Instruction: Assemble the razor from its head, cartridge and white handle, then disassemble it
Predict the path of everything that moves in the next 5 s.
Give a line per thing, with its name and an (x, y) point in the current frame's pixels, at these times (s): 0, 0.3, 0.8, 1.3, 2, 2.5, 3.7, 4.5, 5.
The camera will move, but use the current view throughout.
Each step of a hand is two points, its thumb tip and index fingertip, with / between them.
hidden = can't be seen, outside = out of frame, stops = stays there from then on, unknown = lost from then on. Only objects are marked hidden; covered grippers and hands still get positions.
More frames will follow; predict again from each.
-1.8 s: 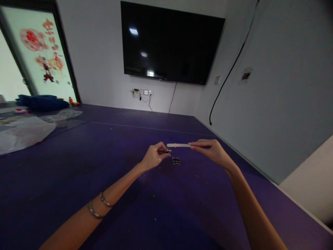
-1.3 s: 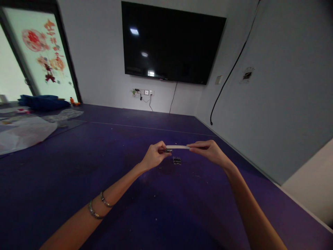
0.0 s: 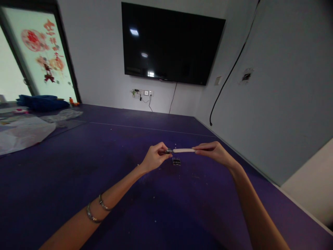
white toothbrush: (191, 150) (190, 150) (192, 148) (189, 149) (188, 149) (189, 147) (204, 124) (178, 158) (177, 155)
black and silver razor handle: (165, 152) (165, 153) (167, 152) (166, 153) (166, 154) (167, 154) (161, 147) stops
left hand: (172, 156)/(167, 154) (173, 157)/(168, 155) (174, 157)/(169, 155) (174, 157)/(168, 155) (174, 158)/(168, 156) (174, 158)/(167, 156) (166, 145)/(166, 149) stops
right hand: (197, 152)/(192, 149) (196, 152)/(191, 149) (197, 151)/(192, 148) (196, 152)/(191, 148) (196, 151)/(191, 148) (195, 150)/(190, 147) (203, 136)/(203, 126) (180, 168)/(177, 156) (177, 166)/(176, 154)

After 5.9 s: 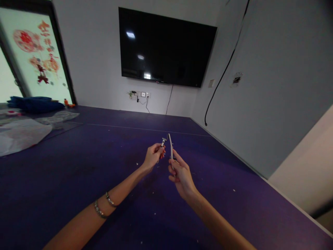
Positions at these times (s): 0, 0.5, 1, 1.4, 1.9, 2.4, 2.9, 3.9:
white toothbrush: (172, 151) (168, 155) (170, 157) (170, 158) (171, 155) (168, 155) (185, 140) (179, 150)
left hand: (165, 148)/(165, 147) (164, 147)/(164, 146) (165, 149)/(165, 148) (165, 150)/(165, 148) (167, 151)/(166, 150) (167, 150)/(165, 149) (163, 146)/(165, 146) (166, 149)/(166, 155)
right hand: (169, 164)/(171, 152) (167, 166)/(170, 153) (169, 167)/(170, 154) (170, 168)/(170, 155) (169, 166)/(170, 154) (166, 167)/(167, 155) (184, 143)/(179, 147) (181, 149)/(183, 159)

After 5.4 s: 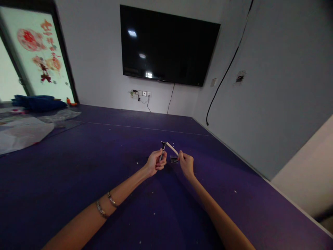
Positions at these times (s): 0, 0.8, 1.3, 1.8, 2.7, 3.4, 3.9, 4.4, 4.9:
white toothbrush: (177, 153) (184, 146) (175, 152) (179, 152) (183, 151) (172, 152) (168, 158) (169, 161) (170, 159)
black and silver razor handle: (162, 153) (160, 148) (159, 153) (161, 152) (163, 153) (161, 157) (161, 158) stops
left hand: (164, 148)/(166, 156) (163, 150)/(166, 150) (165, 154)/(167, 154) (166, 153)/(169, 155) (166, 154)/(168, 156) (167, 151)/(165, 154) (166, 153)/(165, 155) stops
right hand: (181, 151)/(179, 161) (186, 143)/(192, 154) (178, 147)/(184, 157) (183, 146)/(190, 156) (186, 146)/(194, 156) (172, 154)/(170, 158) (167, 160)/(167, 166) (168, 164)/(167, 168) (168, 164)/(168, 169)

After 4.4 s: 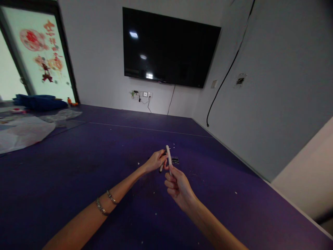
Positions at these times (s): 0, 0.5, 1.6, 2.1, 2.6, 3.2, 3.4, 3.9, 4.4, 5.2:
white toothbrush: (170, 162) (172, 159) (175, 155) (172, 149) (171, 154) (171, 154) (172, 153) (175, 153) (175, 153) (178, 148)
left hand: (169, 156)/(167, 159) (169, 155)/(167, 158) (166, 152)/(164, 154) (163, 160)/(162, 161) (163, 161)/(164, 163) (165, 162)/(164, 161) (166, 162)/(165, 161) (167, 161)/(165, 162) (167, 163)/(165, 162) (167, 159)/(164, 160)
right hand: (170, 164)/(169, 169) (170, 164)/(169, 170) (174, 161)/(171, 163) (174, 149)/(174, 153) (171, 153)/(173, 158) (171, 153)/(173, 157) (172, 152)/(174, 157) (175, 152)/(177, 158) (174, 152)/(177, 159) (178, 148)/(178, 152)

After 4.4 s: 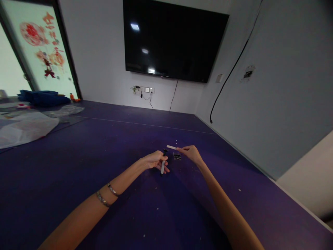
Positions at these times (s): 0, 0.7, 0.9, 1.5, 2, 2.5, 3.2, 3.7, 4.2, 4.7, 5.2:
white toothbrush: (177, 149) (181, 144) (182, 141) (172, 167) stops
black and silver razor handle: (163, 162) (163, 160) (160, 152) (158, 147) (158, 148) (160, 151) (161, 151) (165, 154) stops
black razor cartridge: (177, 156) (177, 156) (177, 156) (177, 156) (177, 156) (176, 155) (178, 148) (171, 143) (168, 142) stops
left hand: (170, 159)/(167, 158) (169, 155)/(166, 156) (166, 147)/(164, 149) (163, 142)/(162, 144) (164, 144)/(163, 146) (166, 147)/(164, 148) (167, 148)/(165, 150) (172, 156)/(166, 153) stops
right hand: (177, 148)/(179, 155) (180, 145)/(181, 148) (181, 143)/(181, 147) (171, 161)/(173, 163) (177, 153)/(178, 157) (179, 155)/(176, 155) (183, 150)/(178, 148) (177, 146)/(174, 142) (174, 144)/(170, 138) stops

